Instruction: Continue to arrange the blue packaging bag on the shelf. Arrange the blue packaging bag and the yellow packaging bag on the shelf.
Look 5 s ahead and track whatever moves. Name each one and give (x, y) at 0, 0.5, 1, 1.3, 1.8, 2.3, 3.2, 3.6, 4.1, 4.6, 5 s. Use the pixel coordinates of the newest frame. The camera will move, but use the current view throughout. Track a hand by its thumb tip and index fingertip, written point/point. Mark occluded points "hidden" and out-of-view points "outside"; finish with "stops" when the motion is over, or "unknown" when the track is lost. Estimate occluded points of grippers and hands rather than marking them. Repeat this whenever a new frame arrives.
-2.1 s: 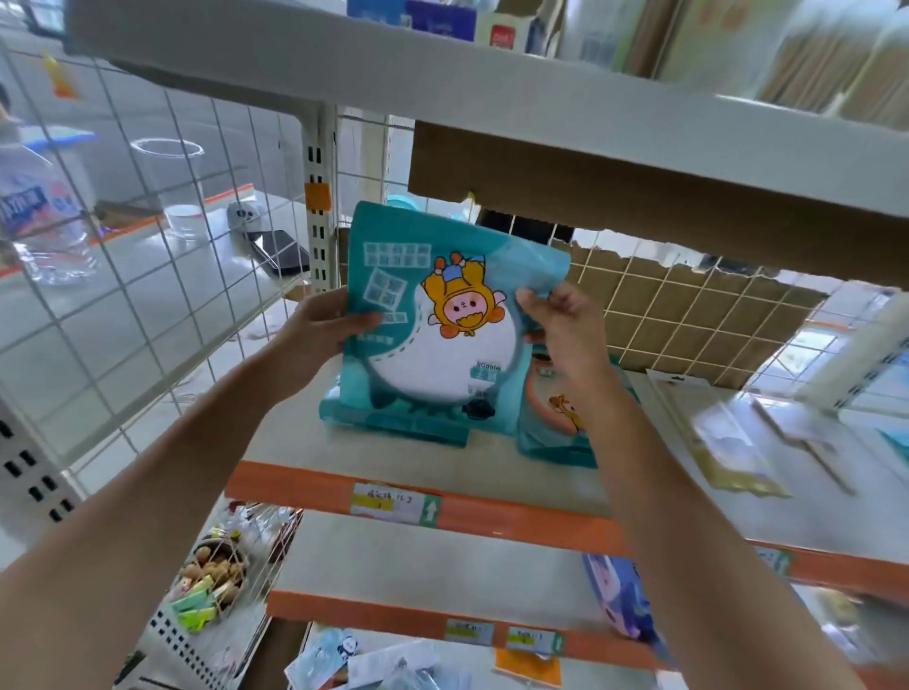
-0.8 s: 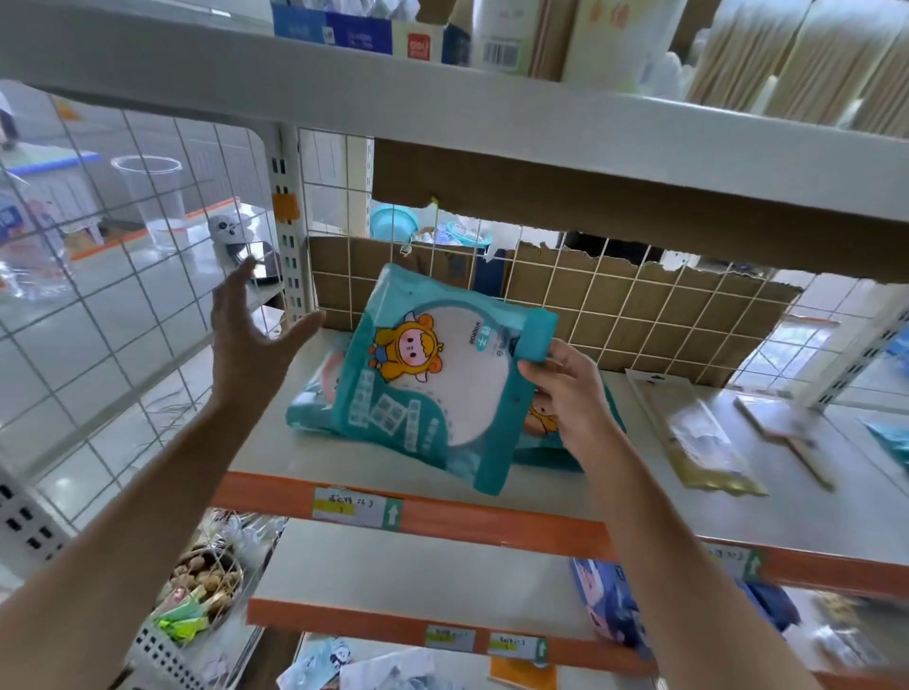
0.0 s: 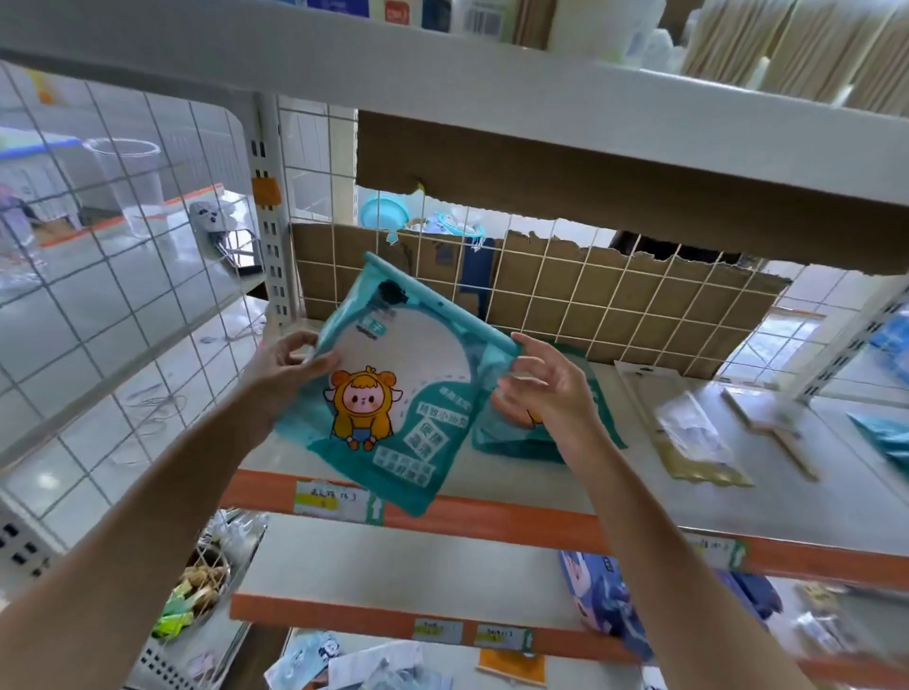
teal bag with gray-rimmed mirror: (399, 383) (372, 385) (350, 379) (356, 365) (365, 377) (366, 383) (371, 379) (366, 376) (369, 369) stops
left hand: (344, 360)/(335, 352) (308, 340)/(319, 334) (321, 268)/(321, 276) (319, 265)/(314, 275) (326, 296)/(320, 294) (343, 310)/(345, 306) (359, 340)/(366, 317) (343, 317)/(352, 302) (408, 352)/(420, 311) (598, 409)/(595, 357) (751, 465)/(743, 403)
right hand: (497, 378)/(506, 343) (462, 315)/(453, 321) (413, 319)/(422, 316) (368, 430)/(398, 395) (399, 414)/(414, 393) (403, 410)/(429, 382) (394, 410)/(422, 371) (416, 392)/(433, 373) (458, 381)/(484, 335) (652, 447)/(675, 393) (816, 506)/(841, 447)

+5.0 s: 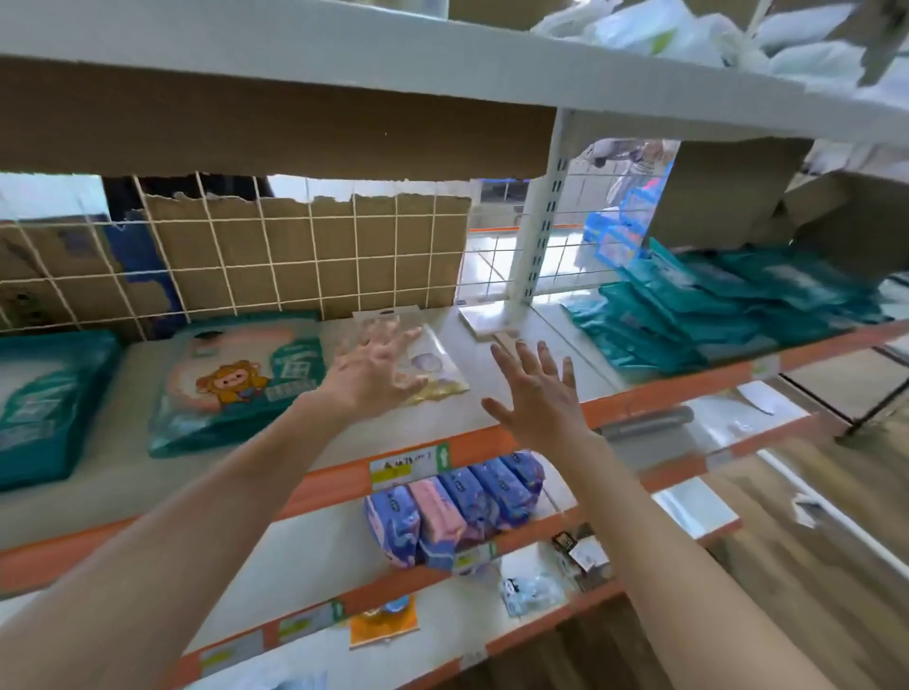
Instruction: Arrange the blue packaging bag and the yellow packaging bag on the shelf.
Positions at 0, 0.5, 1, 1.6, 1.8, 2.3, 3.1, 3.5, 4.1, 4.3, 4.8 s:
teal bag with dark-rimmed mirror: (685, 283) (685, 283) (685, 283) (685, 283) (685, 283) (688, 287) (700, 299) (721, 293) (714, 269) (675, 278) (550, 322)
teal bag with yellow-rimmed mirror: (781, 277) (781, 277) (781, 277) (781, 277) (781, 277) (771, 291) (791, 299) (802, 294) (781, 269) (769, 277) (647, 295)
left hand: (429, 375)/(420, 321) (529, 309)/(521, 268) (615, 293)/(606, 255) (715, 279)/(695, 251) (725, 261)/(710, 233) (715, 268)/(692, 256) (722, 282)/(690, 271) (719, 256)/(713, 253) (705, 221)/(693, 219) (661, 234)/(650, 223) (532, 256)/(504, 241)
right hand: (483, 392)/(495, 335) (579, 326)/(590, 281) (664, 307)/(674, 268) (768, 295)/(771, 266) (778, 282)/(781, 254) (773, 268)/(768, 248) (775, 280)/(769, 273) (788, 258)/(788, 264) (785, 229)/(789, 231) (764, 239)/(782, 239) (641, 253)/(643, 251)

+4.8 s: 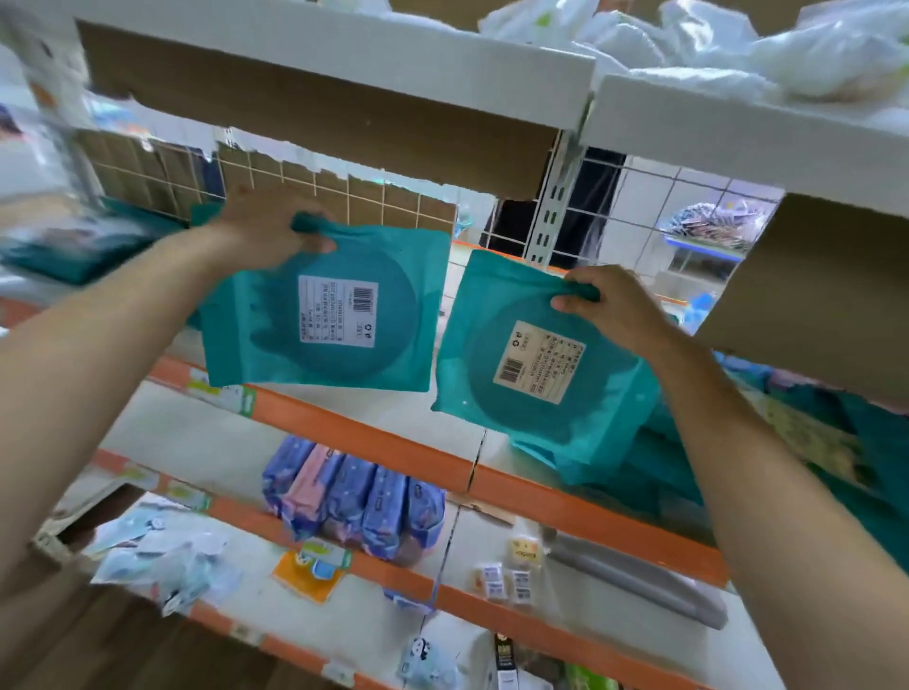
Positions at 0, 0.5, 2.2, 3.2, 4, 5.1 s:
teal bag with dark-rimmed mirror: (322, 306) (208, 248) outside stops
teal bag with yellow-rimmed mirror: (545, 361) (415, 286) (196, 262) (163, 209) (124, 198) (117, 207)
left hand: (337, 237)/(334, 218) (227, 186)/(228, 185) (79, 181)/(81, 171) (149, 196)/(160, 181) (53, 170)/(121, 176) (93, 171)/(106, 150)
right hand: (543, 302)/(552, 302) (409, 230)/(413, 229) (210, 211)/(208, 220) (175, 257)/(177, 225) (174, 209)/(180, 194) (158, 167)/(152, 147)

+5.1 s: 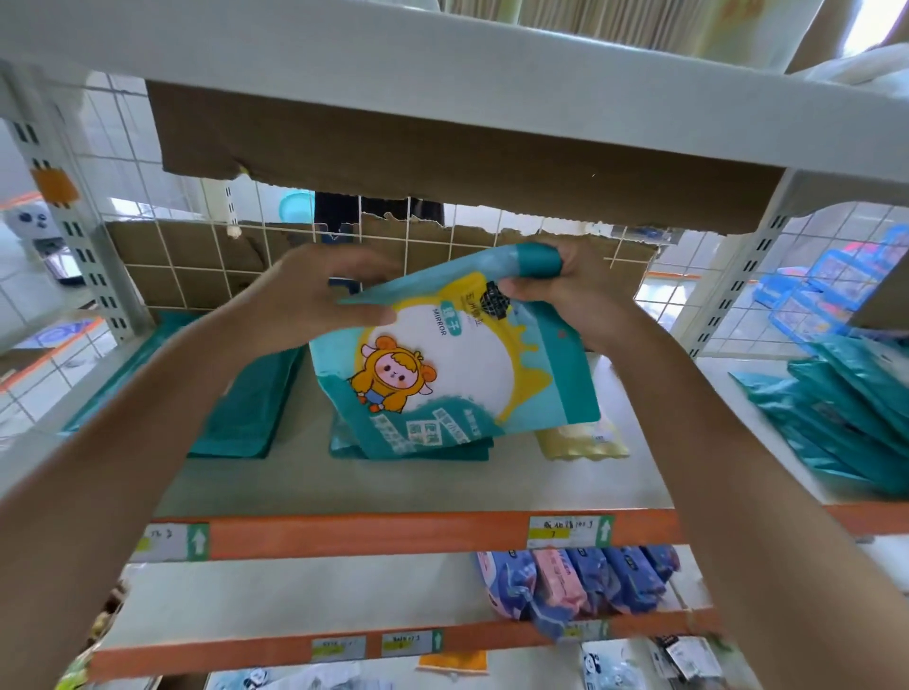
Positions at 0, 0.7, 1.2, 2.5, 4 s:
teal bag with dark-rimmed mirror: (227, 394) (227, 394) (227, 394) (227, 394) (163, 389)
teal bag with yellow-rimmed mirror: (452, 356) (425, 342) (420, 383) stops
left hand: (393, 312)/(405, 279) (369, 341)/(371, 332) (377, 392)/(364, 369) (363, 384)/(341, 365) (251, 461)/(274, 400)
right hand: (496, 290)/(498, 267) (500, 341)/(498, 334) (481, 381)/(480, 376) (472, 364)/(484, 363) (357, 395)/(367, 339)

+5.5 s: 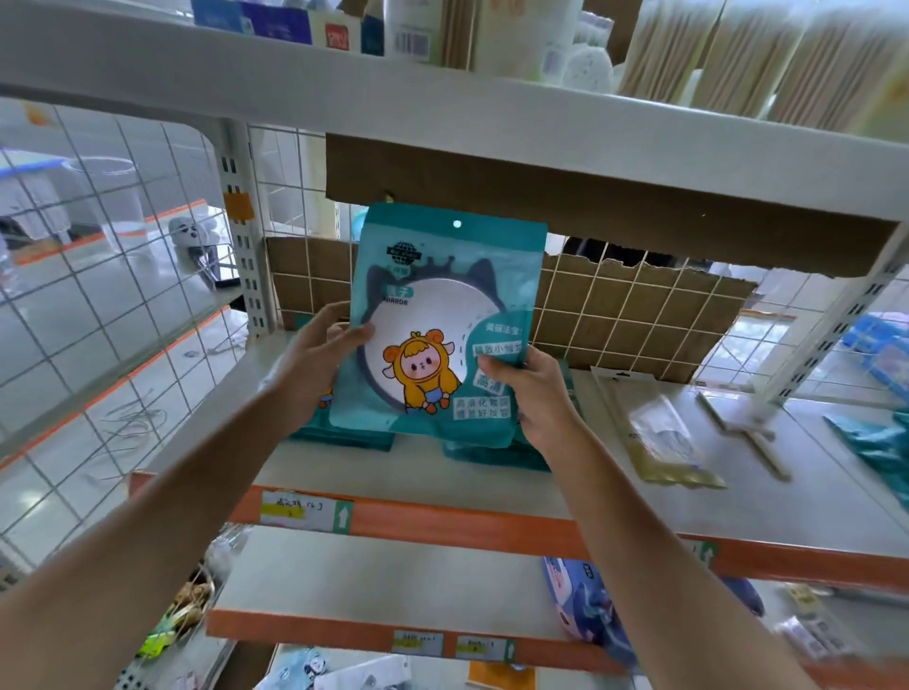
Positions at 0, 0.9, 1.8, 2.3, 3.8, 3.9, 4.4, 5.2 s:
teal bag with dark-rimmed mirror: (438, 324) (335, 374) (340, 378) (331, 385) stops
left hand: (368, 329)/(372, 314) (292, 352)/(291, 342) (366, 386)/(353, 341) (370, 423)/(375, 375) (821, 510)/(819, 443) (868, 522)/(862, 455) outside outside
right hand: (476, 362)/(479, 347) (480, 388)/(491, 361) (476, 397)/(487, 380) (476, 398)/(487, 380) (889, 542)/outside outside outside outside

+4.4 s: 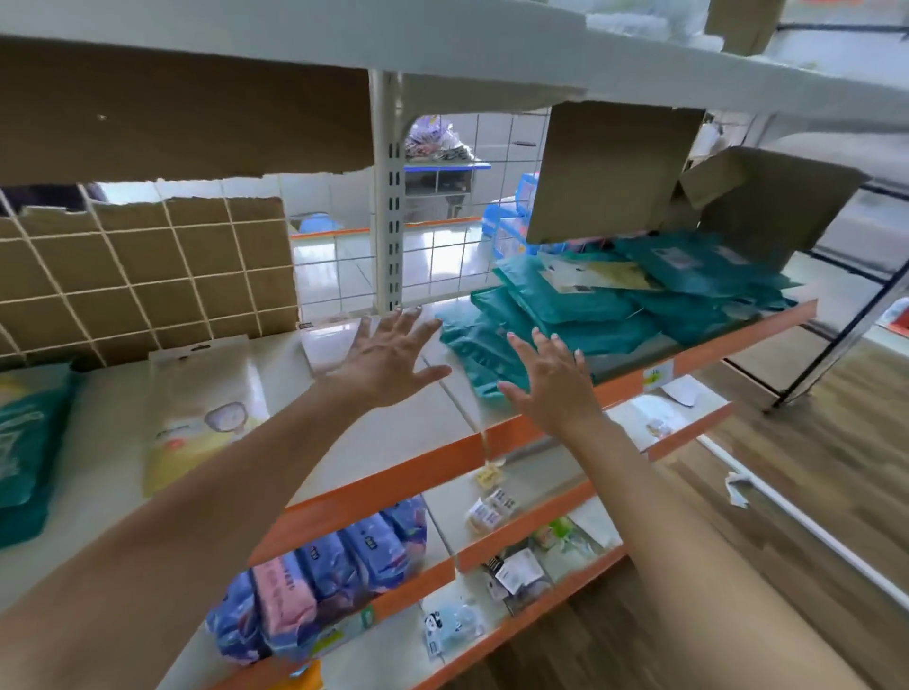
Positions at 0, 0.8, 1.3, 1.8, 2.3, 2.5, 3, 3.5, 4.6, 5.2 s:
yellow and white packet: (596, 275) (596, 275) (596, 275) (597, 279) (586, 276) (578, 279) (566, 275) (511, 269) (8, 411) outside
teal bag with white label: (677, 263) (677, 263) (677, 263) (664, 276) (657, 281) (659, 282) (672, 283) (649, 256) (322, 329) (224, 333)
left hand: (449, 365)/(440, 310) (558, 266)/(544, 230) (614, 268)/(595, 245) (607, 274)/(582, 272) (606, 269)/(578, 260) (586, 258)/(574, 263) (557, 250)/(559, 261) (492, 249)/(493, 257) outside outside
right hand: (499, 378)/(511, 326) (616, 268)/(621, 235) (669, 261)/(678, 244) (674, 263)/(695, 253) (673, 271)/(689, 252) (680, 270)/(689, 270) (685, 247)/(679, 240) (644, 208)/(636, 195) (286, 270)/(278, 260) (180, 266)/(180, 259)

